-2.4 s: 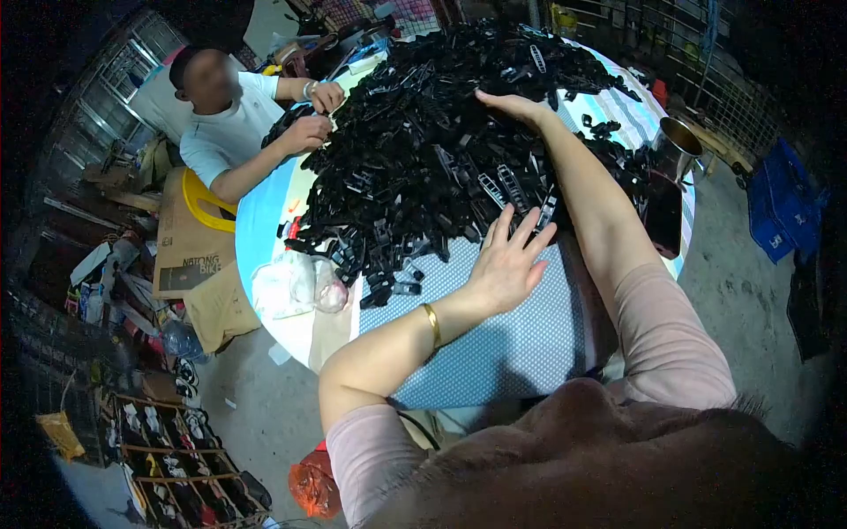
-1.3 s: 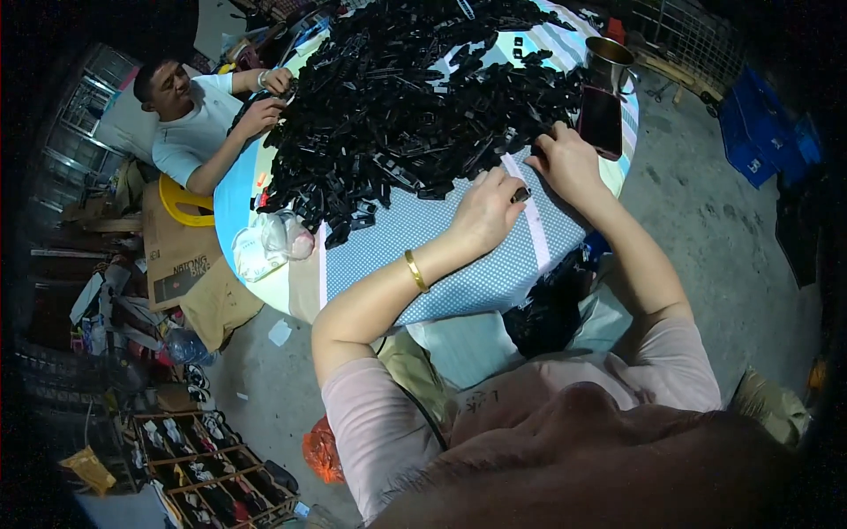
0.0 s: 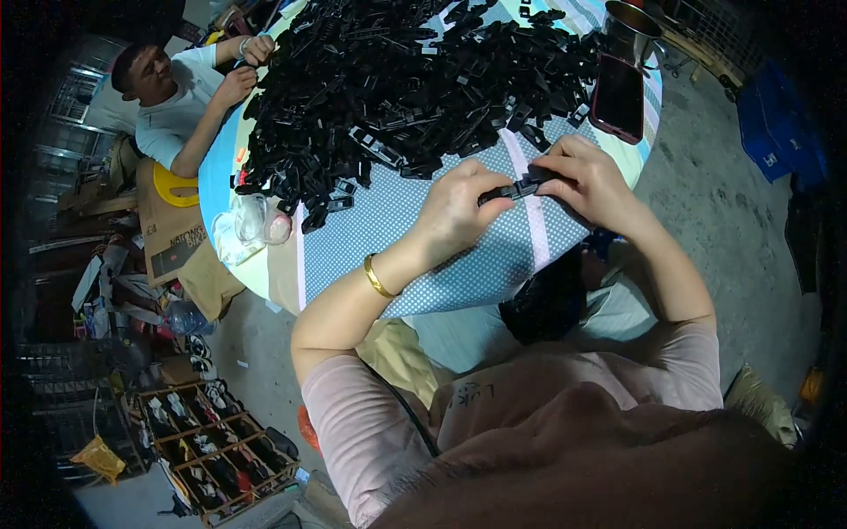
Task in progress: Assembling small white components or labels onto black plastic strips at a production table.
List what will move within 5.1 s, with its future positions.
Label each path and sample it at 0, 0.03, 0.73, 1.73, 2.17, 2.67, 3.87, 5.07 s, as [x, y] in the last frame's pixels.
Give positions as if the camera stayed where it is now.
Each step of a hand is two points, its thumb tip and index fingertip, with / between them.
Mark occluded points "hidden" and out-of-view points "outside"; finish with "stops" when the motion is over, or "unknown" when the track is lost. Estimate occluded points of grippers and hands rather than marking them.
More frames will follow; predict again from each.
long black plastic buckle: [507, 192] [508, 193] [515, 197] [518, 251] stops
long black plastic buckle: hidden hidden hidden [496, 180] [506, 185] [507, 189] [545, 233] [545, 233]
long black plastic buckle: hidden hidden hidden hidden hidden hidden [494, 205] [514, 196]
left hand: [507, 208]/[505, 186] [507, 209]/[504, 187] [512, 215]/[500, 199] [485, 175]/[474, 168] [491, 201]/[485, 186] [502, 204]/[491, 194] [485, 196]/[501, 173] [499, 211]/[489, 194]
right hand: [543, 193]/[536, 165] [545, 192]/[537, 164] [532, 210]/[526, 186] [550, 177]/[544, 155] [538, 196]/[530, 170] [522, 197]/[521, 181] [538, 182]/[528, 154] [547, 200]/[540, 177]

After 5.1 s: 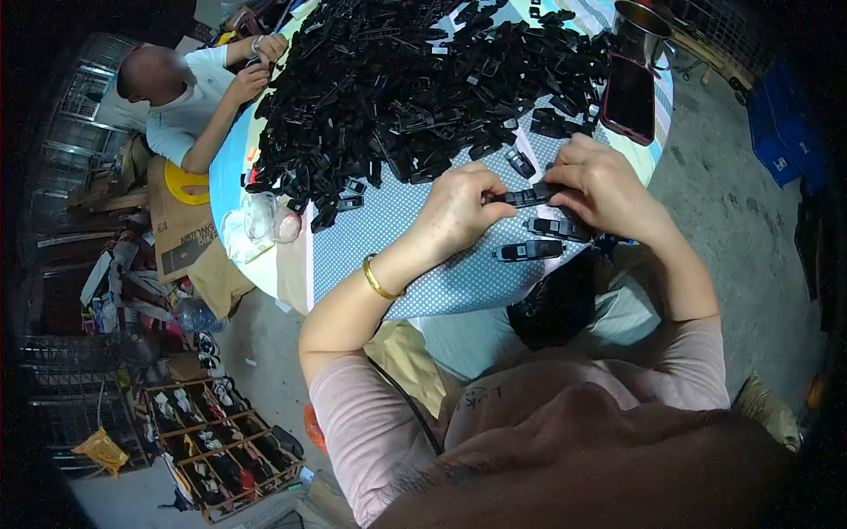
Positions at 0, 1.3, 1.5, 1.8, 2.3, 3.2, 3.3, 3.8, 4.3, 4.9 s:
long black plastic buckle: [524, 197] [576, 212] stops
long black plastic buckle: [519, 161] [502, 195] [505, 194] [502, 179] [522, 187] [521, 213] stops
small black plastic clip: hidden hidden hidden hidden hidden [540, 133] [540, 133] [541, 174] [550, 176] [530, 194]
left hand: [508, 212]/[499, 195] [494, 191]/[503, 169] [491, 198]/[496, 173] [491, 190]/[486, 172] [505, 202]/[499, 184] [429, 150]/[445, 124] [429, 139]/[440, 115] [501, 194]/[503, 172] [521, 203]/[513, 179] [509, 213]/[499, 198]
right hand: [557, 201]/[551, 178] [546, 169]/[531, 158] [546, 169]/[547, 162] [566, 188]/[554, 167] [555, 191]/[548, 170] [554, 146]/[554, 123] [557, 150]/[557, 126] [543, 186]/[542, 161] [560, 189]/[550, 168] [535, 209]/[530, 185]

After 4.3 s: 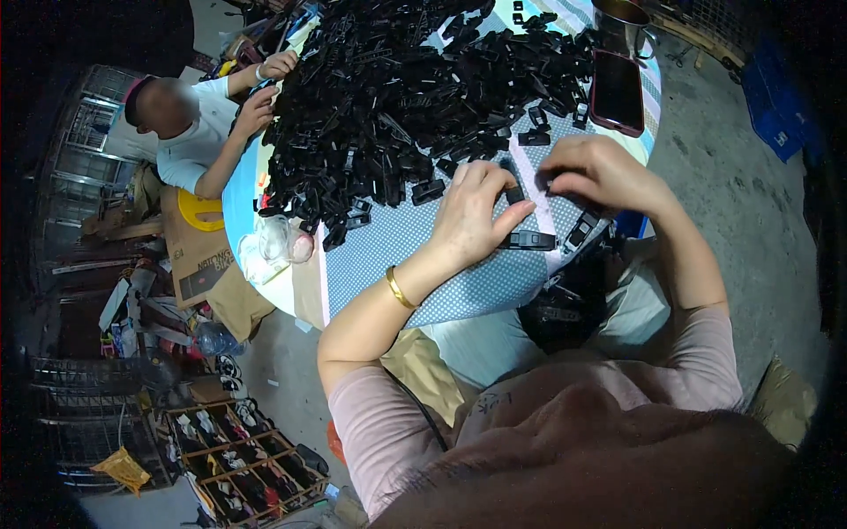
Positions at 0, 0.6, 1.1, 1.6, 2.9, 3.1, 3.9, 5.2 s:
long black plastic buckle: [511, 185] [512, 203] [526, 215] [519, 220] hidden hidden hidden hidden
long black plastic buckle: hidden hidden hidden hidden hidden [449, 102] [512, 196] [526, 227]
small black plastic clip: [545, 179] [528, 198] hidden hidden hidden hidden hidden hidden
small black plastic clip: hidden hidden hidden hidden [522, 163] [525, 168] [536, 181] hidden
left hand: [520, 207]/[510, 185] [510, 218]/[499, 205] [437, 483]/[412, 454] outside [437, 114]/[432, 84] [437, 114]/[431, 91] [494, 217]/[485, 200] [491, 178]/[482, 151]
right hand: [555, 190]/[545, 170] [533, 211]/[527, 189] [529, 205]/[523, 196] [530, 225]/[519, 207] [528, 175]/[519, 154] [532, 175]/[523, 164] [543, 195]/[538, 172] [550, 153]/[539, 131]

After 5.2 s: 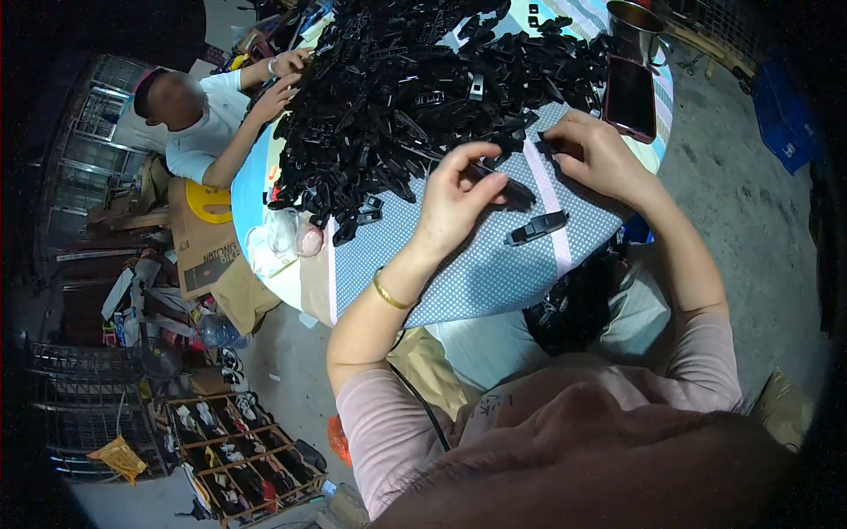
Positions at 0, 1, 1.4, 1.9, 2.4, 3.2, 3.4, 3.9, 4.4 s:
long black plastic buckle: [503, 186] [525, 199] [542, 246] stops
long black plastic buckle: hidden hidden hidden [496, 178] [518, 193] [535, 229] [536, 258] stops
small black plastic clip: hidden [509, 177] [509, 177] [509, 177] [509, 177] [509, 177] [502, 180] [535, 187] [542, 188]
left hand: [504, 179]/[496, 151] [515, 216]/[508, 199] [421, 154]/[432, 134] [476, 191]/[473, 178] [508, 210]/[504, 192] [480, 175]/[486, 162] [405, 151]/[419, 127] [414, 145]/[416, 129] [499, 189]/[503, 176]
right hand: [563, 157]/[553, 134] [542, 209]/[535, 187] [554, 139]/[543, 122] [555, 164]/[542, 155] [544, 195]/[534, 174] [542, 217]/[533, 197] [510, 195]/[502, 169] [539, 199]/[526, 179] [550, 205]/[548, 182]

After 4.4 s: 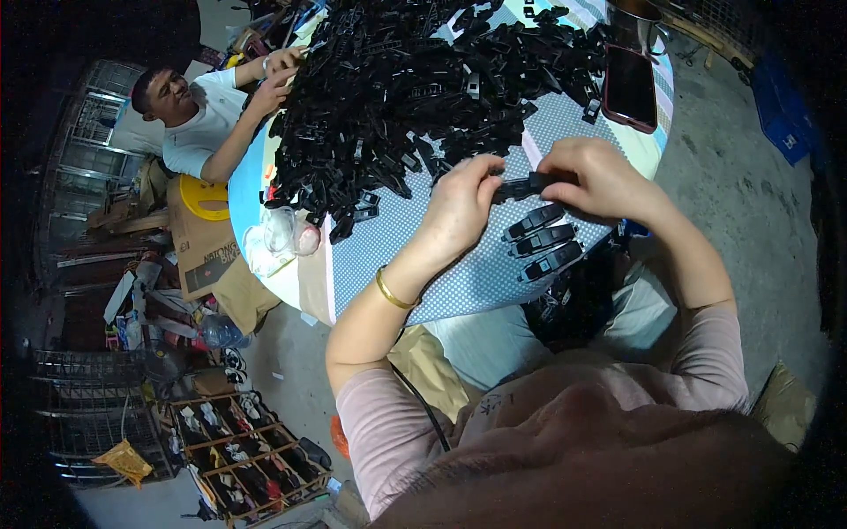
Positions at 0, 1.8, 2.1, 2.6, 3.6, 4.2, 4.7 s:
long black plastic buckle: [516, 189] [537, 223] [537, 223] [537, 223] [537, 223] [537, 223] hidden
long black plastic buckle: hidden hidden hidden [518, 188] [523, 208] [523, 208] [547, 231]
long black plastic buckle: hidden hidden hidden hidden hidden [438, 121] [506, 208]
left hand: [497, 181]/[501, 168] [486, 165]/[480, 138] [439, 128]/[439, 96] [509, 195]/[508, 174] [434, 122]/[428, 96] [438, 140]/[425, 120] [500, 199]/[503, 172]
right hand: [550, 197]/[547, 173] [535, 174]/[521, 148] [516, 160]/[507, 142] [539, 161]/[530, 136] [526, 147]/[513, 122] [543, 176]/[536, 161] [557, 242]/[540, 224]

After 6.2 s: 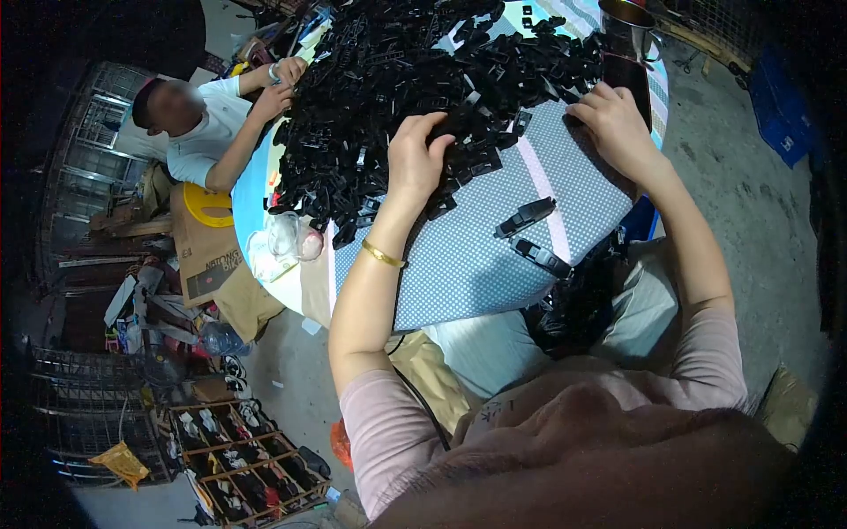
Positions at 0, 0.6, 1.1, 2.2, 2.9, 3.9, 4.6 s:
long black plastic buckle: [445, 128] [521, 180] [534, 202] [538, 224] stops
long black plastic buckle: hidden hidden hidden hidden [476, 149] [530, 208] [538, 205]
small black plastic clip: [574, 119] [542, 163] [549, 184] hidden hidden hidden hidden
left hand: [444, 137]/[437, 110] [508, 197]/[511, 174] [512, 214]/[515, 194] [483, 165]/[469, 139] [468, 170]/[466, 157] [516, 221]/[508, 208] [497, 196]/[485, 183]
right hand: [584, 129]/[571, 114] [546, 179]/[532, 162] [559, 198]/[556, 177] [491, 109]/[487, 86] [532, 171]/[520, 154] [564, 208]/[554, 185] [520, 147]/[520, 126]

